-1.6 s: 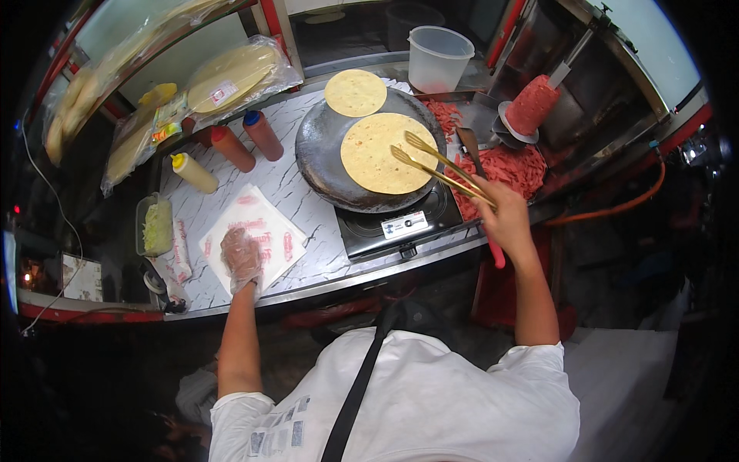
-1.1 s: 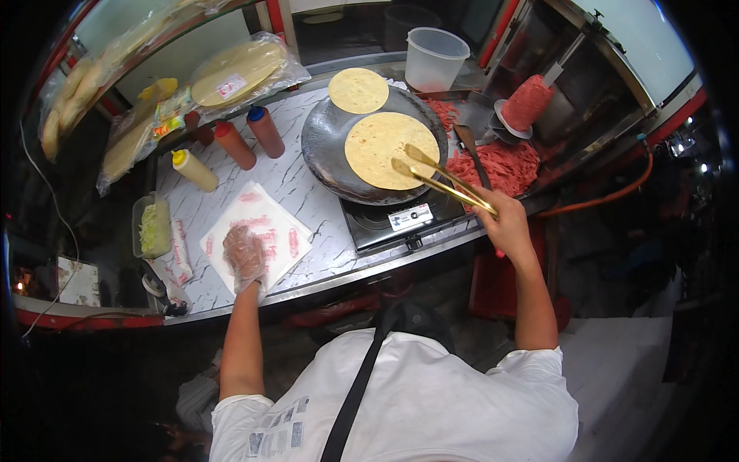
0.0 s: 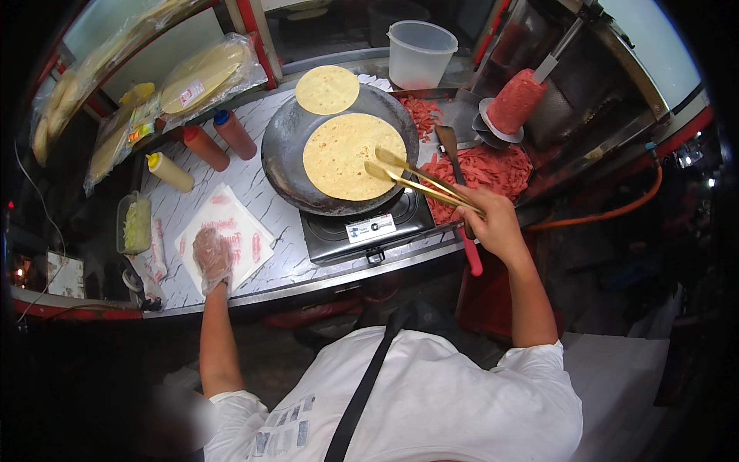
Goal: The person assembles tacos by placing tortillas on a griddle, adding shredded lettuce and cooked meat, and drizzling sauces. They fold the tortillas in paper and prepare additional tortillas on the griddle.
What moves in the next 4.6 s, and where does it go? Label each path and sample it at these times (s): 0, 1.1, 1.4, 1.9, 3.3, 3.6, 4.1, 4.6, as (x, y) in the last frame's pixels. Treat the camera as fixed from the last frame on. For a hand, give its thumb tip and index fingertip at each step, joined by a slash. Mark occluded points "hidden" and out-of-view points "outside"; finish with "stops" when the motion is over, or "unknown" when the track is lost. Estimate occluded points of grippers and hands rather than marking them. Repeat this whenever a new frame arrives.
gold metal tongs: (423, 184) (414, 194) (409, 193) (434, 184) (435, 199) (360, 164) (416, 167) (418, 197)
large tortilla: (354, 156) (354, 156) (354, 156) (354, 156) (354, 156) (341, 143) (349, 151) (349, 151)
right hand: (461, 210)/(457, 185) (443, 226)/(446, 201) (439, 226)/(442, 203) (464, 215)/(467, 195) (486, 218)/(477, 196) (413, 186)/(397, 169) (454, 195)/(456, 173) (455, 226)/(454, 203)

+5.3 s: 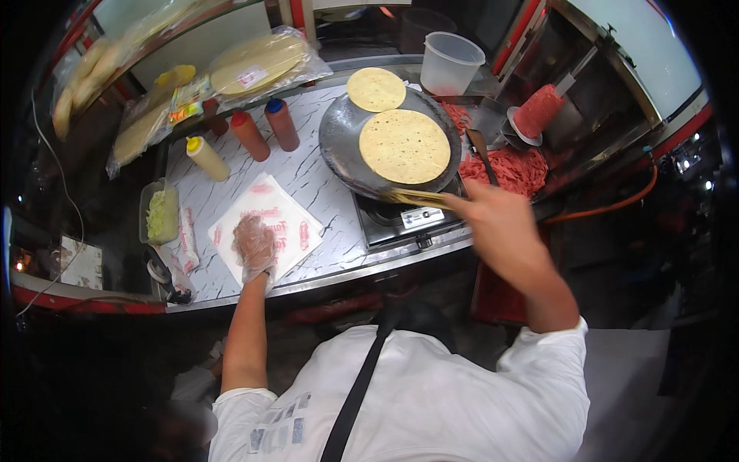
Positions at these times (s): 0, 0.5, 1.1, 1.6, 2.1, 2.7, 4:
gold metal tongs: (425, 199) (435, 186) (307, 231) (308, 208) (291, 198) (373, 169) (457, 141)
left hand: (267, 230)/(255, 218) (276, 231)/(269, 218) (229, 253)/(231, 245) (262, 186)/(258, 178) (218, 237)/(214, 228) (237, 229)/(231, 214) (258, 233)/(247, 216)
right hand: (470, 213)/(447, 194) (458, 216)/(462, 194) (328, 264)/(329, 257) (319, 243)/(318, 239) (316, 228)/(322, 210) (391, 221)/(403, 202) (476, 172)/(478, 159)

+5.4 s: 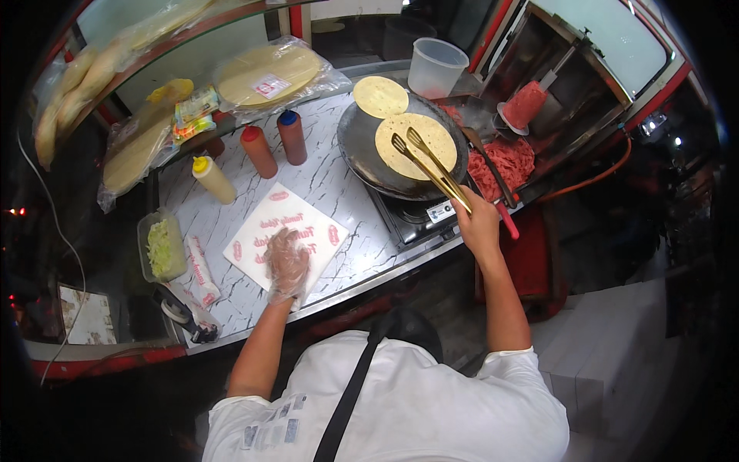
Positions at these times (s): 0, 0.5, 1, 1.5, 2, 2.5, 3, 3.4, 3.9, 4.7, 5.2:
gold metal tongs: (434, 169) (462, 180) (471, 172) (462, 172) (435, 177) (441, 163) (475, 157) (467, 165) (462, 167) (413, 105) (441, 161)
large tortilla: (416, 146) (416, 146) (416, 146) (416, 146) (416, 146) (416, 146) (416, 146) (416, 146) (421, 147) (283, 242) (283, 243)
small tortilla: (381, 97) (381, 97) (381, 97) (381, 97) (381, 97) (381, 97) (381, 97) (381, 97) (381, 97) (379, 98) (412, 154)
left hand: (302, 252)/(295, 233) (307, 252)/(300, 234) (299, 252)/(292, 234) (299, 253)/(293, 235) (303, 252)/(296, 235) (303, 251)/(295, 234) (298, 254)/(289, 236) (293, 255)/(285, 236) (297, 254)/(288, 236) (260, 252)/(272, 247) (176, 266)/(177, 260)
right hand: (454, 201)/(459, 188) (476, 214)/(486, 199) (487, 205)/(495, 189) (484, 205)/(489, 190) (457, 205)/(460, 193) (461, 190)/(466, 176) (488, 186)/(491, 171) (493, 195)/(495, 173) (499, 188)/(490, 172) (443, 140)/(434, 120) (489, 187)/(476, 167)

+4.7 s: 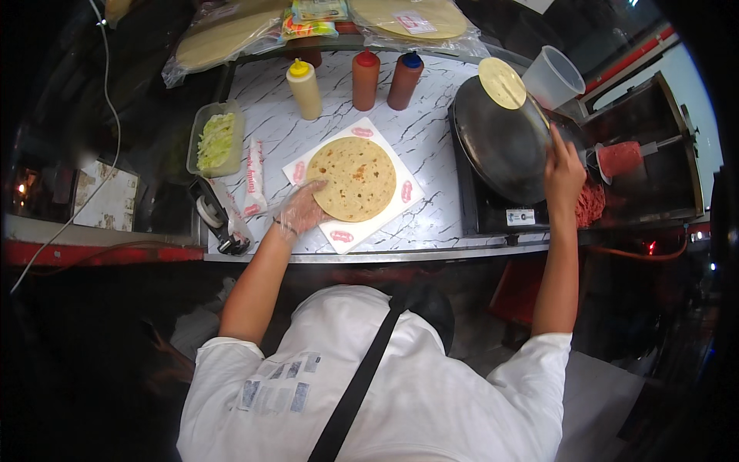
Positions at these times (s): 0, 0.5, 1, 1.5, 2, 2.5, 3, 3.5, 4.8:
gold metal tongs: (535, 107) (537, 171) (529, 176) (501, 175) (444, 208) (396, 203) (410, 215) (404, 208) (383, 208)
small tortilla: (502, 83) (515, 151) stops
handful of shredded lettuce: hidden hidden hidden (201, 121) (339, 182) (352, 185) stops
left hand: (324, 180)/(336, 179) (228, 164)/(230, 158) (210, 134)/(216, 124) (196, 126)/(201, 115) (342, 186)/(347, 171) (325, 186)/(332, 172) (321, 187)/(328, 175) (209, 148)/(218, 137) (311, 148)/(312, 145)
right hand: (547, 152)/(548, 130) (568, 216)/(566, 192) (550, 233)/(558, 208) (528, 230)/(537, 203) (479, 255)/(486, 227) (423, 239)/(423, 218) (440, 249)/(440, 228) (437, 246)/(439, 224) (410, 240)/(412, 217)

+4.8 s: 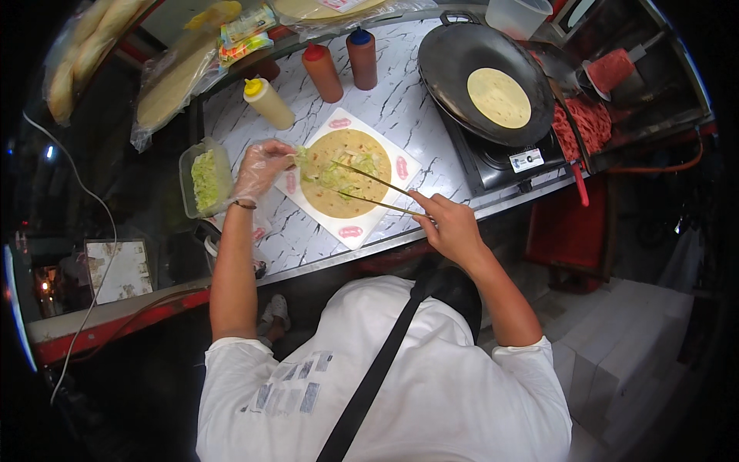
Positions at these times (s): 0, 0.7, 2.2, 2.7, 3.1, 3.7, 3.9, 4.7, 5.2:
gold metal tongs: (381, 193) (411, 187) (537, 111) (558, 83) (534, 72) (567, 64) (572, 61) (404, 187) (404, 193)
small tortilla: (499, 98) (499, 98) (487, 92) (483, 69) stops
pinch of shredded lettuce: (301, 157) (318, 161) hidden hidden hidden hidden hidden hidden hidden
portion of red meat strips: hidden hidden hidden hidden (510, 52) (544, 36) (544, 29) (347, 189) (346, 187)
left hand: (294, 157)/(294, 154) (311, 158)/(311, 157) (341, 211)/(333, 193) (364, 297)/(358, 295) (360, 323)/(356, 317) (347, 309)/(343, 310) (354, 292)/(350, 298) (331, 193)/(327, 180) (327, 197)/(325, 186)
right hand: (418, 217)/(413, 193) (446, 211)/(440, 195) (567, 132)/(556, 115) (571, 102)/(571, 97) (544, 95)/(546, 87) (583, 93)/(583, 80) (597, 99)/(597, 80) (445, 202)/(435, 182) (452, 211)/(442, 194)

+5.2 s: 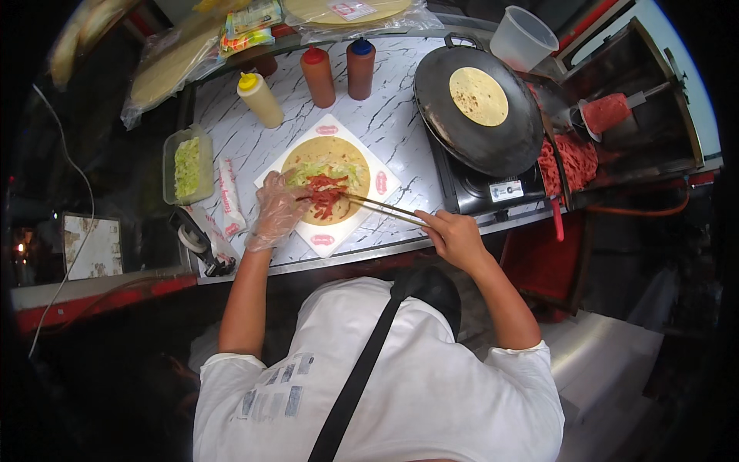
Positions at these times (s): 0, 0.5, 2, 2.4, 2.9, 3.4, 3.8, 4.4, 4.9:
gold metal tongs: (381, 208) (473, 155) (428, 174) (393, 204) (560, 138) (535, 102) (552, 100) (538, 103) (558, 100)
portion of red meat strips: hidden hidden (378, 141) (345, 187) stops
left hand: (304, 201)/(304, 190) (318, 206)/(309, 180) (297, 200)/(295, 191) (303, 198)/(302, 190) (297, 197)/(292, 184) (312, 195)/(300, 184) (281, 211)/(275, 199) (266, 216)/(262, 204) (279, 208)/(274, 196)
right hand: (426, 231)/(419, 213) (505, 205)/(514, 179) (473, 210)/(471, 190) (432, 229)/(430, 208) (567, 181)/(574, 164) (542, 121)/(543, 118) (564, 122)/(564, 115) (548, 120)/(548, 113) (571, 125)/(572, 116)

